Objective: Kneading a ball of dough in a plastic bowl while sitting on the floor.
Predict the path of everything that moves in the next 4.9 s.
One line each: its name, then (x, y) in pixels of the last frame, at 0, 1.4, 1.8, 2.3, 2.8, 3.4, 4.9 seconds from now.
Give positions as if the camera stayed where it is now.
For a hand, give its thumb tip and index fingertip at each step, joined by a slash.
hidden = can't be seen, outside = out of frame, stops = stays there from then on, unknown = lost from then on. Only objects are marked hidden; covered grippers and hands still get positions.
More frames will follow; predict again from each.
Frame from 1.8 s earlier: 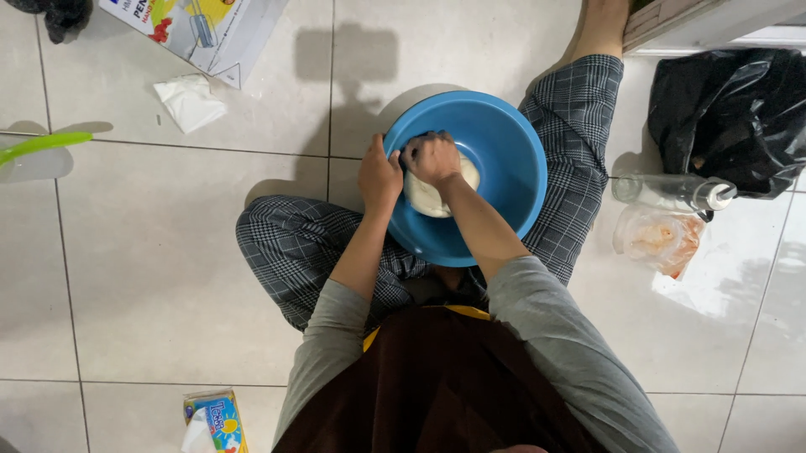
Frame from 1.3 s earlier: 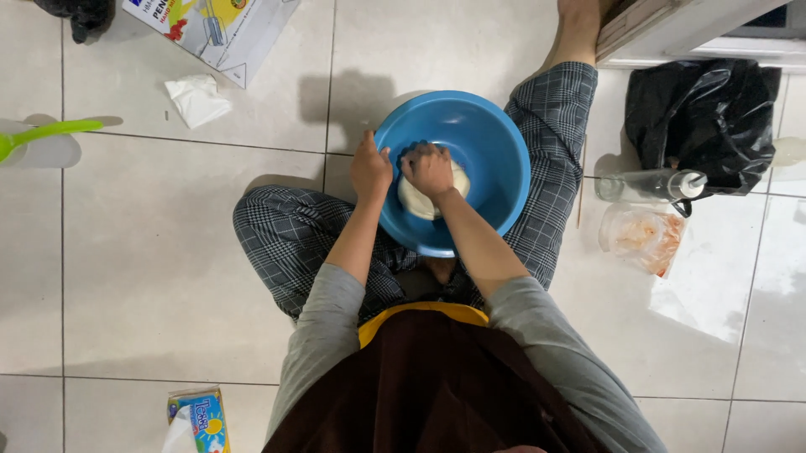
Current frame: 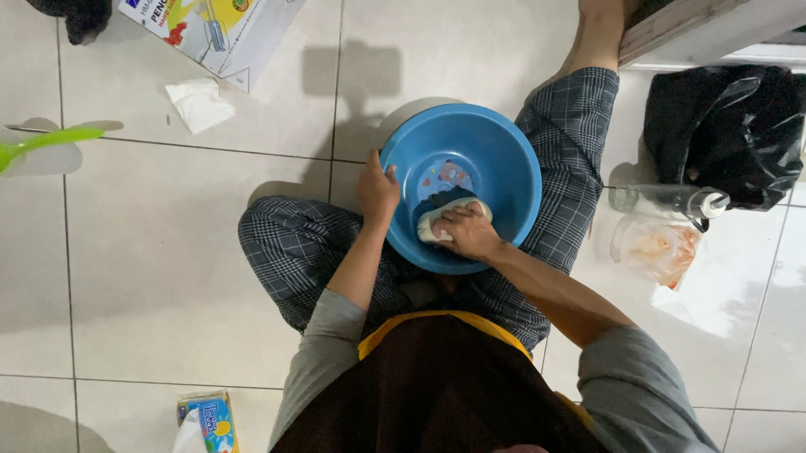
ball of white dough: (451, 220) (441, 232) (476, 190) (449, 206) (444, 197) (439, 193) (442, 213)
left hand: (391, 168)/(374, 154) (391, 168)/(372, 152) (391, 168)/(372, 150) (388, 166)/(370, 149) (390, 166)/(374, 150) (392, 166)/(376, 152) (415, 134)/(395, 140)
right hand: (436, 243)/(436, 225) (440, 234)/(445, 211) (478, 193)/(496, 183) (443, 223)/(446, 214) (459, 145)/(466, 149) (402, 183)/(405, 176) (406, 205)/(413, 191)

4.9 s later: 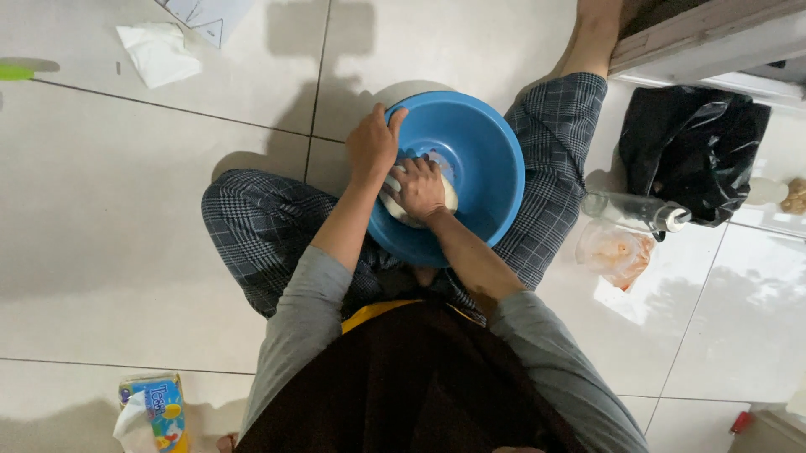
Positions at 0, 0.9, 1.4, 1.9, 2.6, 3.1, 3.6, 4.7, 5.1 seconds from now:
ball of white dough: (421, 196) (421, 185) (420, 210) (443, 193) (438, 195) (433, 186) (431, 165) (436, 215) (442, 195)
left hand: (403, 110)/(380, 115) (399, 131)/(381, 106) (383, 140)/(368, 115) stops
right hand: (385, 185)/(394, 171) (388, 155)/(398, 147) (400, 213)/(403, 175) (444, 195)/(457, 179) (401, 187)/(417, 157) (391, 179)/(400, 161) (393, 132)/(403, 140) (423, 230)/(430, 212) (446, 200)/(469, 177)

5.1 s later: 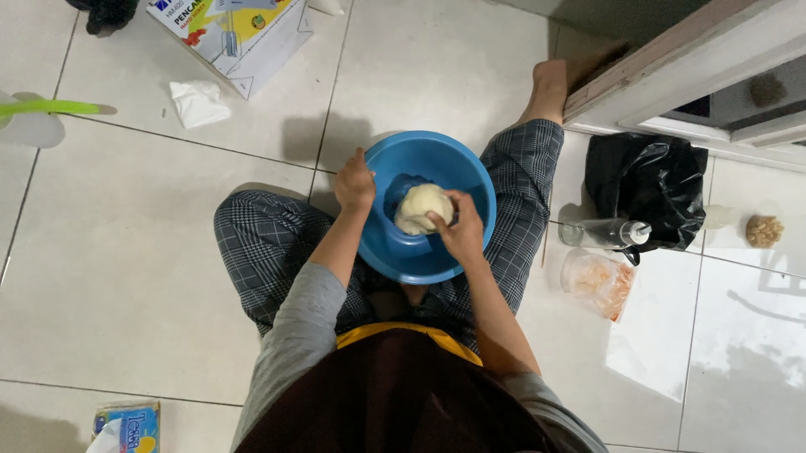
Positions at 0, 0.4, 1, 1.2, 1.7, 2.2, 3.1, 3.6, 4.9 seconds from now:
ball of white dough: (423, 209) (413, 211) (412, 213) (412, 210) (414, 205) (415, 206) (414, 240) (411, 206) (410, 197)
right hand: (427, 213)/(446, 192) (409, 199)/(427, 184) (391, 211)/(397, 199) (392, 216)/(397, 201) (393, 187)/(396, 186) (396, 175)/(402, 177) (414, 250)/(427, 231) (414, 225)/(430, 213) (385, 168)/(396, 169)

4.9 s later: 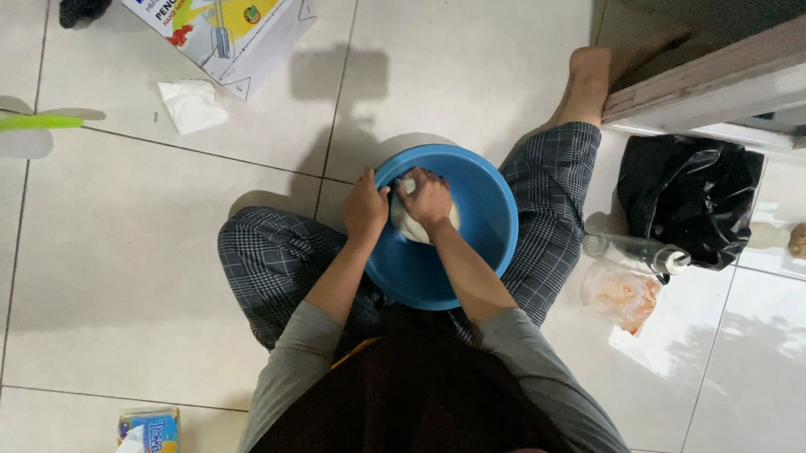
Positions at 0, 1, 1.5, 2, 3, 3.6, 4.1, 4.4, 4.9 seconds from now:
ball of white dough: (423, 213) (423, 251) (452, 250) (426, 225) (427, 234) (425, 219) (427, 229) (425, 252) (446, 258)
right hand: (396, 183)/(409, 182) (414, 271)/(428, 235) (441, 255)/(469, 231) (425, 236)/(447, 221) (396, 220)/(406, 209) (394, 187)/(405, 188) (398, 199)/(412, 198) (398, 256)/(416, 228) (435, 256)/(459, 243)

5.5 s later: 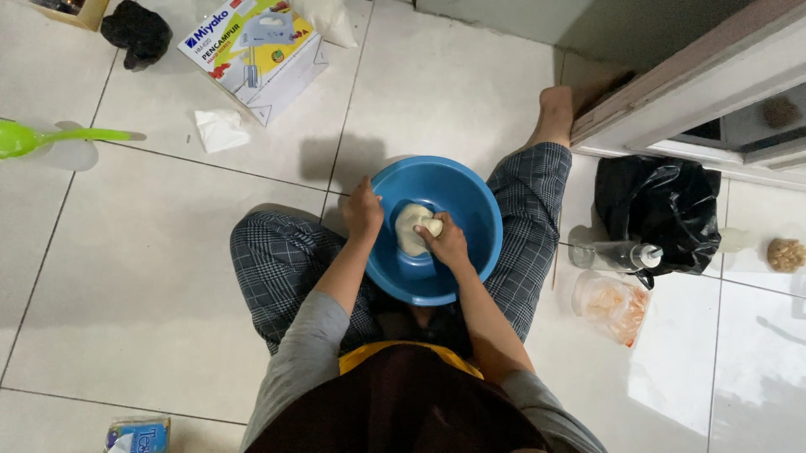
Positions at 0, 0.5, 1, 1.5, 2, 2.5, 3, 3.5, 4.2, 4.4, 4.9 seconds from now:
ball of white dough: (417, 229) (418, 225) (423, 246) (417, 232) (416, 233) (425, 257) (426, 249) (421, 230) (419, 211) stops
right hand: (414, 228)/(433, 221) (400, 169)/(409, 169) (388, 237)/(397, 224) (387, 213)/(397, 217) (387, 199)/(402, 211) (398, 249)/(412, 233) (414, 249)/(437, 232) (411, 256)/(412, 252) (395, 209)/(404, 191) (400, 201)/(405, 192) (403, 194)/(409, 192)

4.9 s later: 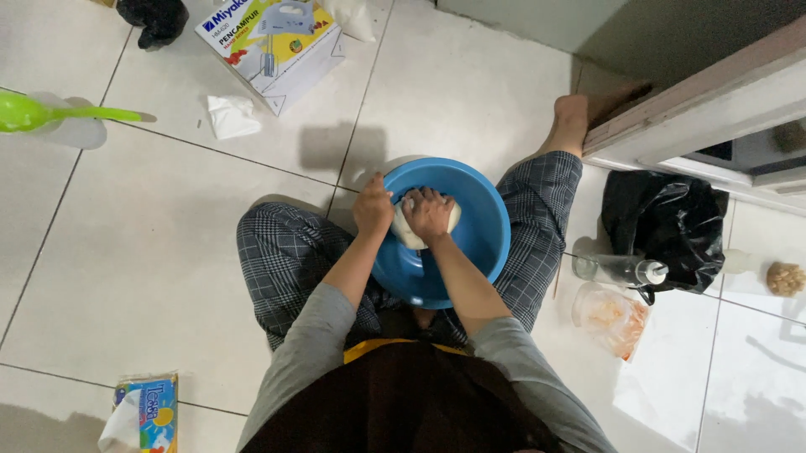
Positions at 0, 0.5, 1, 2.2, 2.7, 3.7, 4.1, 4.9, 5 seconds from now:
ball of white dough: (424, 220) (432, 268) (429, 256) (426, 240) (417, 266) (424, 230) (426, 236) (427, 255) (427, 247)
right hand: (404, 199)/(410, 197) (428, 273)/(432, 268) (405, 259)/(417, 241) (421, 203)/(429, 204) (416, 264)/(420, 254) (412, 191)/(417, 194) (416, 198)/(420, 197) (396, 259)/(417, 239) (397, 240)/(413, 226)

